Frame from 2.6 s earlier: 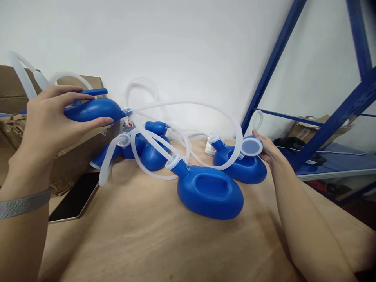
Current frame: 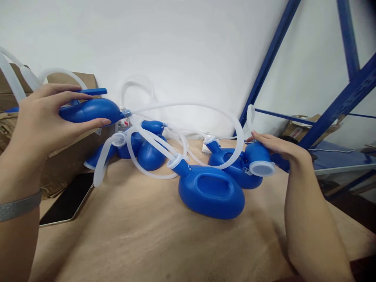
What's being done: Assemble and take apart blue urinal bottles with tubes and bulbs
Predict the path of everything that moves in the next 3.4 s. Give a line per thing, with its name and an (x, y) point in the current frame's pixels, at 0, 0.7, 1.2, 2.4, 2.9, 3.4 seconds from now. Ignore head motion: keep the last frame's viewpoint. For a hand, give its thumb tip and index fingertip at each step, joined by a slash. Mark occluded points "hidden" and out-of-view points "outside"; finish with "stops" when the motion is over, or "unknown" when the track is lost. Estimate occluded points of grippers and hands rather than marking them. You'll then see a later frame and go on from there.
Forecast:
blue bulb-shaped funnel with white rim: (258, 157) (249, 152) (242, 145) hidden (255, 140) (261, 139)
blue urinal bottle: (236, 167) (230, 163) (225, 160) hidden (246, 156) (246, 156)
translucent corrugated tube with cap: (237, 125) (237, 126) (237, 125) (237, 127) (237, 127) (245, 128)
left hand: (109, 117)/(95, 97) (110, 117)/(97, 99) (111, 116)/(96, 99) (111, 121)/(95, 102) (110, 120)/(95, 103) (115, 122)/(102, 101)
right hand: (248, 133)/(246, 142) (249, 144)/(247, 131) (243, 136)/(236, 137) unknown

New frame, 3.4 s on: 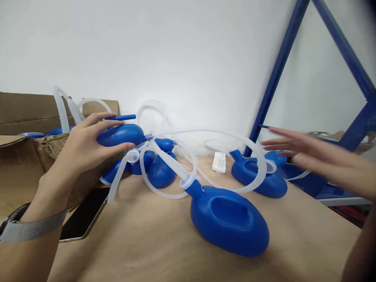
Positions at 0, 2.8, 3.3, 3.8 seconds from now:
blue bulb-shaped funnel with clip: (122, 135) hidden (82, 161) (219, 242)
translucent corrugated tube with cap: (256, 150) hidden hidden (290, 171)
right hand: (283, 155)/(269, 132) (236, 135)/(274, 109) outside (272, 205)/(270, 174)

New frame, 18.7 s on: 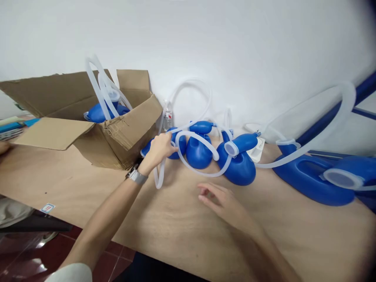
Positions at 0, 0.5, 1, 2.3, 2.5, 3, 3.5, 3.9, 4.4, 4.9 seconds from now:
blue urinal bottle: (175, 144) (173, 163) (175, 168) (175, 167) (174, 168) (174, 168) (173, 170) stops
translucent corrugated tube with cap: (159, 184) (174, 247) (206, 251) (210, 257) (210, 257) (208, 259) outside outside outside outside
left hand: (176, 148)/(172, 138) (182, 174)/(179, 164) (180, 177)/(191, 170) (189, 172)/(192, 153) (188, 171)/(193, 154) (188, 174)/(172, 148) (184, 182)/(185, 147) (188, 181)/(198, 160) (187, 185)/(201, 177) (185, 185)/(200, 179)
right hand: (201, 195)/(196, 189) (174, 188)/(183, 155) (183, 195)/(188, 174) (183, 201)/(188, 182) (179, 197)/(190, 171) (181, 193)/(183, 176) (180, 193)/(182, 186) (187, 199)/(196, 178) (192, 195)/(186, 193) (185, 210)/(189, 196)

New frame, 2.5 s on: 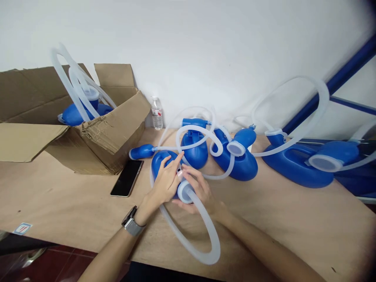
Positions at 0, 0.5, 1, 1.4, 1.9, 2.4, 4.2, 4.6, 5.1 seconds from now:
blue urinal bottle: (166, 169) (165, 169) (164, 172) (165, 173) (166, 173) (166, 173) (166, 175) (173, 181) (174, 180)
translucent corrugated tube with cap: (209, 259) (207, 262) outside outside outside outside outside outside outside
left hand: (181, 171)/(184, 152) (181, 174)/(162, 148) (176, 185)/(176, 146) (182, 182)/(191, 159) (181, 186)/(195, 175) (178, 187)/(194, 177) (186, 210)/(175, 231) (158, 172)/(152, 177) (195, 191)/(195, 173)
right hand: (174, 199)/(182, 171) (175, 195)/(176, 176) (174, 195)/(175, 188) (182, 200)/(190, 178) (187, 196)/(181, 195) (180, 213)/(183, 197) (160, 191)/(163, 185) (184, 201)/(180, 180) (206, 193)/(209, 196)

